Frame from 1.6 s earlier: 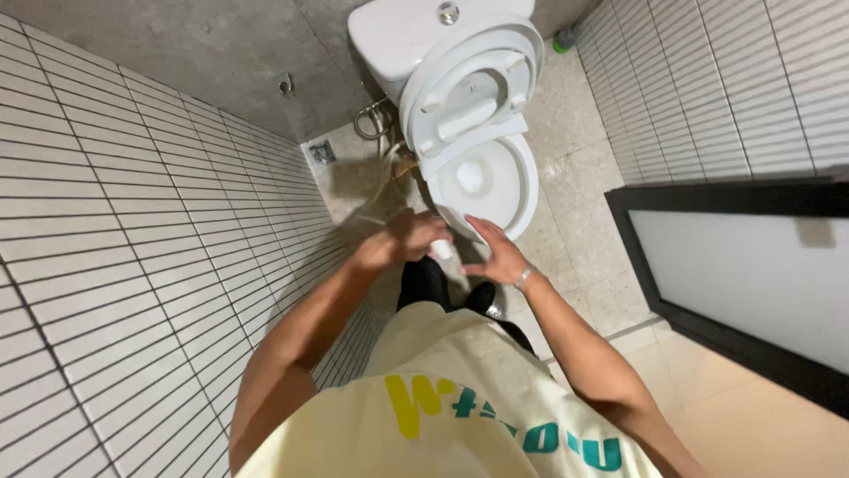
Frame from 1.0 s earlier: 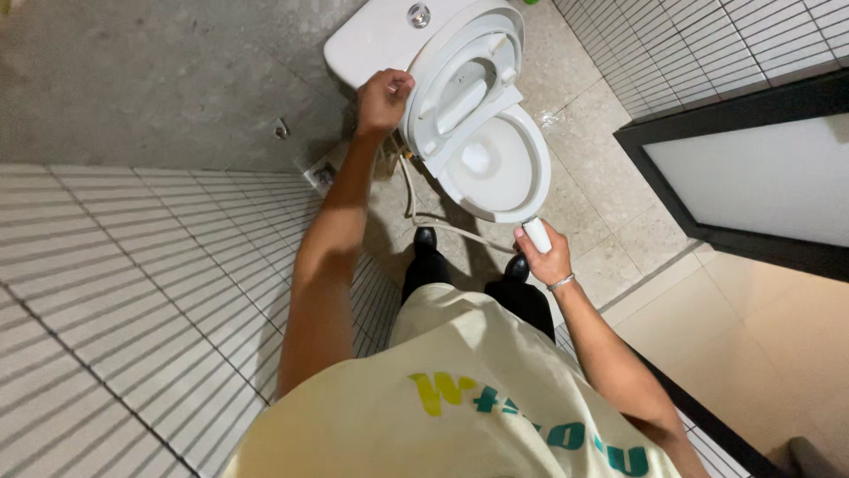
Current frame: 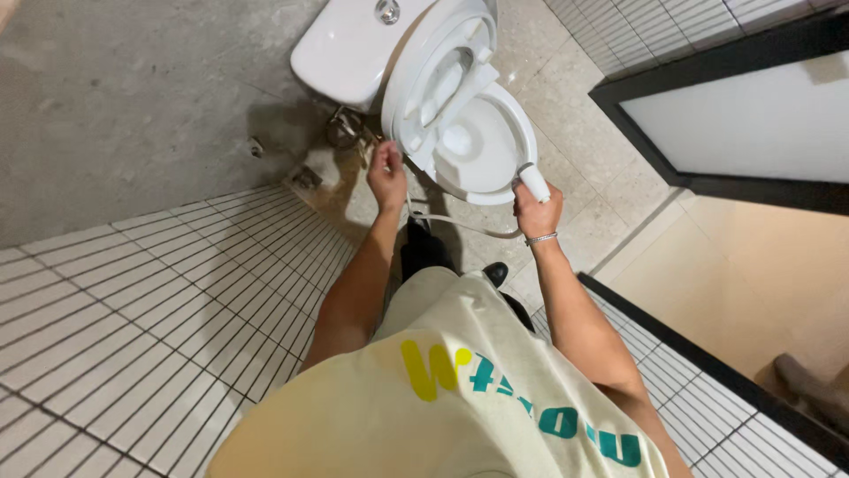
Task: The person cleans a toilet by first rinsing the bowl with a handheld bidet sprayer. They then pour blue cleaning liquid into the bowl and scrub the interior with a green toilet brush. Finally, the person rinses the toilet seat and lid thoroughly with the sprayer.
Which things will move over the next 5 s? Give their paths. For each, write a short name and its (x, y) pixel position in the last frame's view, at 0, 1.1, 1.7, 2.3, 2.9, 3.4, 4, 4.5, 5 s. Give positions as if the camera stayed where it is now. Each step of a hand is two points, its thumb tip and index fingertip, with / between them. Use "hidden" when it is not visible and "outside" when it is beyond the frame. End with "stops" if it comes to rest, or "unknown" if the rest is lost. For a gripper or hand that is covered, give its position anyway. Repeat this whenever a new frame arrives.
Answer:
white handheld bidet sprayer: (535, 183) (562, 211) (539, 243) (538, 254) (540, 273) (540, 252) (547, 211) (552, 192) (554, 168)
left hand: (395, 152)/(395, 146) (506, 231)/(508, 226) (470, 297)/(471, 293) (487, 299)/(489, 296) (488, 312)/(487, 310) (509, 276)/(510, 275) (499, 202)/(499, 184) (502, 189)/(483, 180) (506, 189)/(482, 179)
right hand: (515, 187)/(514, 195) (559, 213)/(559, 211) (531, 250)/(532, 249) (530, 260)/(531, 260) (531, 276)/(527, 283) (533, 256)/(533, 262) (543, 219)/(540, 216) (552, 199)/(550, 196) (554, 170)/(549, 174)

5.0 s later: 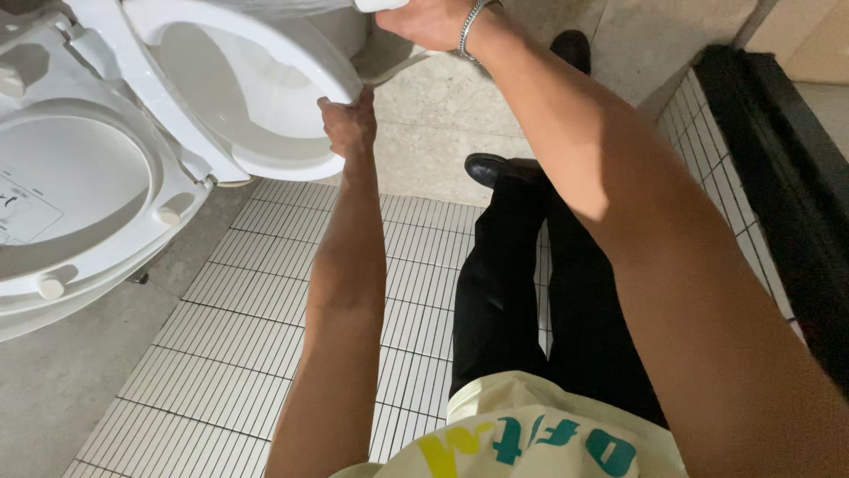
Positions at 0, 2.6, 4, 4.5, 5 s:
white handheld bidet sprayer: (381, 4) (367, 190) hidden hidden (522, 37)
left hand: (371, 88)/(330, 101) (361, 220)/(363, 218) (286, 159)/(329, 154) (301, 148)/(338, 154) (293, 147)/(325, 146)
right hand: (376, 18)/(390, 21) (361, 156)/(377, 165) unknown

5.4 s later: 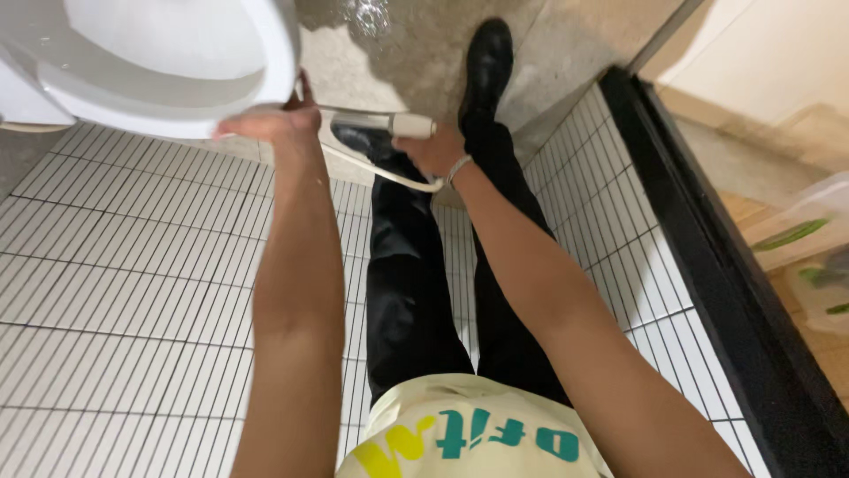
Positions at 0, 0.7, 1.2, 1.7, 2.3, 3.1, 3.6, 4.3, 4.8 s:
white handheld bidet sprayer: (413, 126) (240, 230) (205, 169) outside outside (287, 127) (223, 122) outside outside
left hand: (211, 131)/(248, 92) (167, 98)/(183, 84) (158, 99)/(175, 88) (93, 50)/(117, 52) (171, 10)/(178, 9) (240, 114)/(273, 102) (156, 97)/(146, 85) (171, 124)/(182, 118) outside
right hand: (400, 145)/(409, 143) (224, 232)/(231, 218) (178, 164)/(190, 148) (160, 6)/outside (165, 13)/outside (265, 135)/(280, 148) (206, 127)/(231, 124) outside outside

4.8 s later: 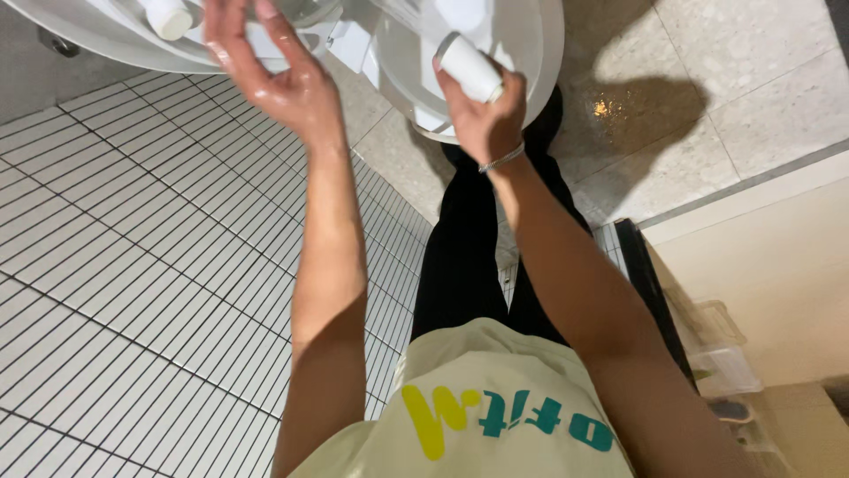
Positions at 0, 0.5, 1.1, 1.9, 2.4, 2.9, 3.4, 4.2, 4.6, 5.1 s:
white handheld bidet sprayer: (470, 68) (436, 173) (484, 85) (448, 118) (360, 159) (322, 172) (412, 138) (603, 87) (555, 116) (424, 158)
white toilet seat ring: (225, 19) outside (369, 57) (333, 21) (315, 22) (319, 3) outside (408, 76) (439, 46) (442, 27)
left hand: (275, 16)/(259, 0) (187, 9)/outside (293, 104)/(304, 91) (217, 36)/(229, 38) (219, 29)/(219, 30) (219, 43)/(214, 21) (233, 40)/(228, 36) (465, 152)/(420, 163) (482, 120)/(482, 111) (432, 113)/(461, 97)
right hand: (443, 75)/(458, 69) (402, 183)/(412, 171) (464, 87)/(477, 88) (428, 116)/(439, 118) (356, 173)/(364, 167) (322, 178)/(334, 167) (382, 138)/(395, 130) (569, 101)/(590, 115) (528, 135)/(553, 145) (424, 179)/(440, 166)

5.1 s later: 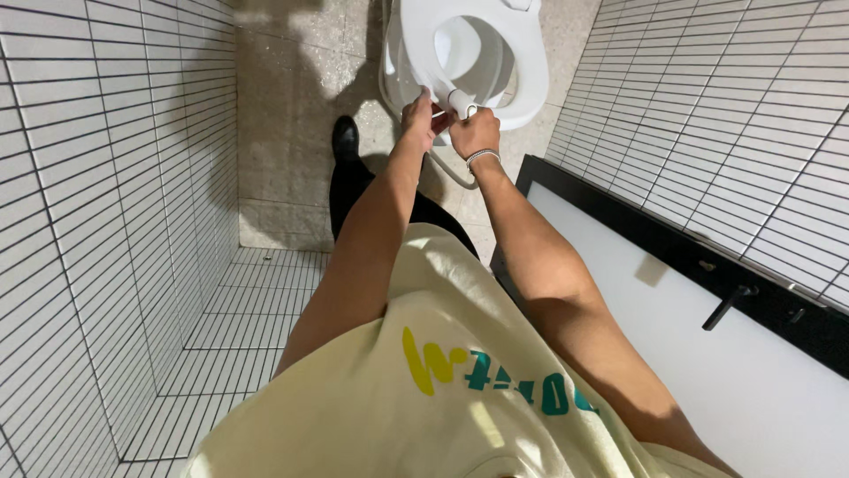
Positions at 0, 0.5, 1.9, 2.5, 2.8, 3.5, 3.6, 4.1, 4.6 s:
white handheld bidet sprayer: (462, 104) (481, 97) (580, 104) (609, 86) (602, 81) (585, 35) (597, 40) (580, 8) outside
white toilet seat ring: (474, 60) (476, 54) (475, 52) (474, 45) (487, 23) (493, 3) (494, 1) outside outside
left hand: (422, 87)/(440, 97) (433, 86)/(440, 102) (445, 74)/(430, 77) (444, 59)/(441, 76) (470, 45)/(460, 59) (482, 19)/(468, 41) (484, 16)/(469, 38) (483, 1)/(470, 21) outside/(473, 19)
right hand: (452, 112)/(459, 116) (473, 97)/(480, 108) (567, 102)/(560, 116) (590, 75)/(579, 92) (587, 68)/(577, 81) (579, 20)/(569, 31) (574, 17)/(564, 27) outside/(570, 8) outside

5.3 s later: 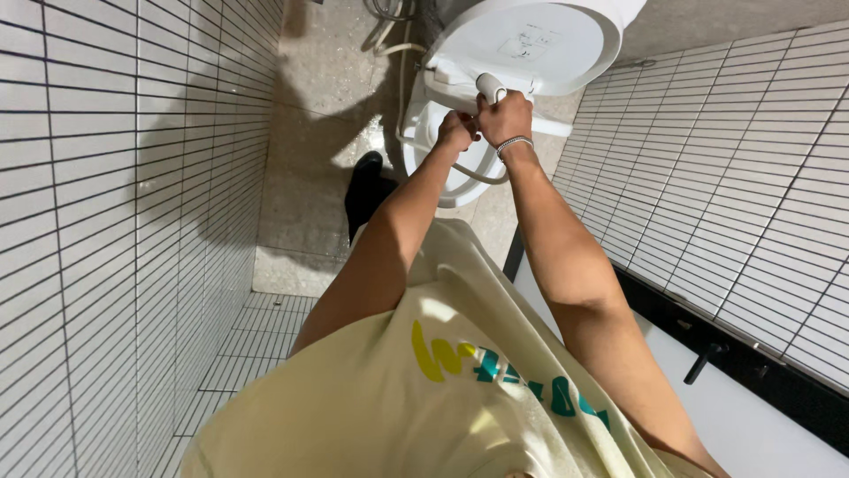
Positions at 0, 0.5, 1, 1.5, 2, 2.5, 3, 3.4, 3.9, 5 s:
white handheld bidet sprayer: (491, 89) (511, 111) (567, 141) (590, 178) (595, 169) (569, 115) (571, 101) (558, 105) (582, 133) (526, 202)
white toilet seat ring: (497, 117) (497, 107) (485, 123) (497, 108) (498, 116) (477, 113) (500, 109) (484, 125) (508, 99) (442, 168)
white toilet lid: (524, 46) (524, 46) (524, 46) (524, 46) (524, 46) (524, 46) (524, 46) (524, 46) (524, 46) (500, 123)
left hand: (483, 115)/(479, 125) (484, 109)/(484, 118) (466, 143)/(463, 154) (476, 119)/(452, 134) (463, 123)/(453, 132) (444, 120)/(428, 110) (463, 87)/(476, 90) (446, 129)/(465, 136) (493, 45)/(497, 81) (472, 139)/(473, 139)
right hand: (483, 94)/(493, 105) (498, 115)/(505, 121) (552, 134)/(551, 142) (581, 163)/(570, 172) (587, 160)/(579, 171) (578, 114)/(579, 112) (556, 102)/(558, 99) (548, 112)/(552, 118) (571, 131)/(570, 138) (516, 204)/(517, 209)

